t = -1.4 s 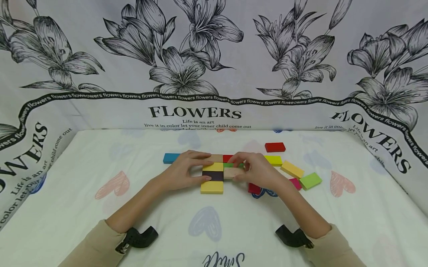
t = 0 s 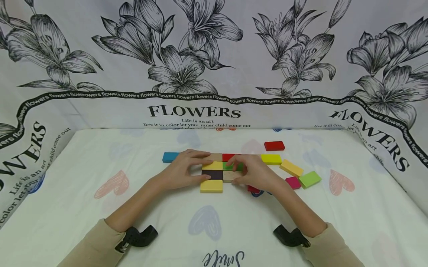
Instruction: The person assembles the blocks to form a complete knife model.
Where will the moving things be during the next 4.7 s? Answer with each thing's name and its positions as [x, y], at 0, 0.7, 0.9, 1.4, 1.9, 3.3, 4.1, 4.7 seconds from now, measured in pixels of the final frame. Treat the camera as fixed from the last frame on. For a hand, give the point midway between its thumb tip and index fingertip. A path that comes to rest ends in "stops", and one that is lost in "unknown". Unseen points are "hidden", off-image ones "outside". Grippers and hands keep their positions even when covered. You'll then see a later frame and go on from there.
light green rectangular block: [310, 179] [310, 179] [310, 179] [310, 179] [310, 179] [311, 180] [308, 178] [280, 170]
right hand: [225, 177] [225, 173] [225, 173] [225, 173] [237, 171] [305, 183] [302, 181] [275, 173]

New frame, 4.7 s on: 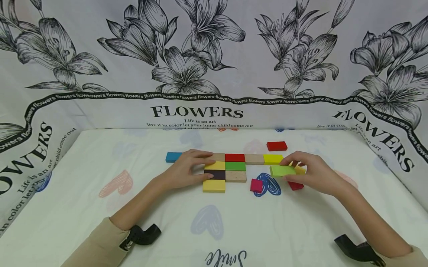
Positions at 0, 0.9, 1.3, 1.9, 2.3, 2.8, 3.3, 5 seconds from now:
light green rectangular block: [283, 171] [245, 169] [241, 175] [238, 182] [237, 184] stops
right hand: [278, 173] [240, 171] [235, 177] [231, 185] [231, 187] [230, 189] [229, 189] [282, 158]

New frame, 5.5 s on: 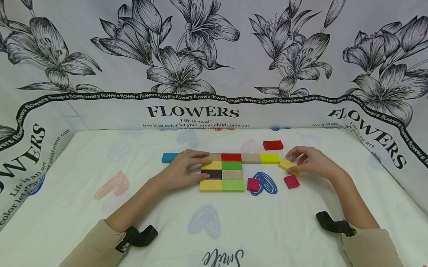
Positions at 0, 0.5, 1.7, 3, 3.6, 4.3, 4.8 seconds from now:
golden yellow rectangular block: [290, 167] [290, 166] [291, 159] [261, 162] [252, 162] stops
right hand: [283, 165] [284, 167] [283, 161] [253, 165] [244, 164] stops

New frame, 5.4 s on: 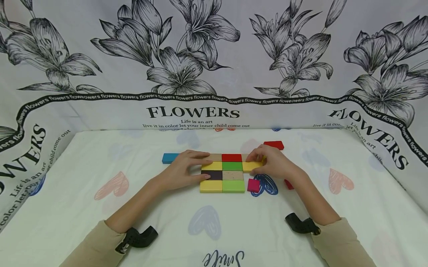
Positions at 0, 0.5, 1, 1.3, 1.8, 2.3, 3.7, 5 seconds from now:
red rectangular block: [274, 144] [274, 144] [274, 144] [273, 146] [275, 146] [274, 153] [260, 180] [255, 176]
right hand: [245, 168] [253, 158] [268, 143] [268, 143] [270, 146] [269, 154] [254, 182] [248, 178]

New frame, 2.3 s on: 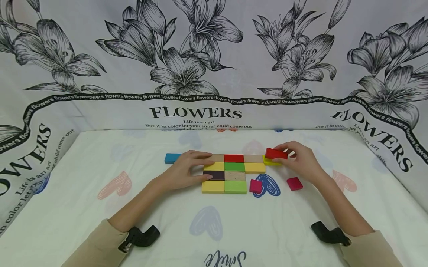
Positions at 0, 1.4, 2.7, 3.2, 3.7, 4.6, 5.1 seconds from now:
red rectangular block: [276, 154] [262, 180] [257, 177] stops
right hand: [271, 155] [257, 182] [250, 178] [250, 178] [252, 181] [250, 196] [257, 190]

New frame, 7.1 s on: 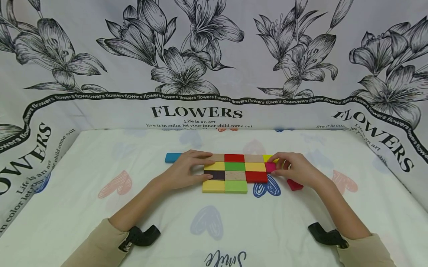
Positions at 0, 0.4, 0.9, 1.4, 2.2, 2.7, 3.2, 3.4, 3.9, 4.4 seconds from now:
small magenta square block: [295, 185] [295, 185] [295, 185] [295, 184] [282, 177] [267, 178] [257, 183] [254, 186] [253, 188] hidden
right hand: [266, 170] [266, 169] [281, 173] [292, 185] [280, 179] [264, 181] [253, 186] [251, 188] [248, 190] unknown

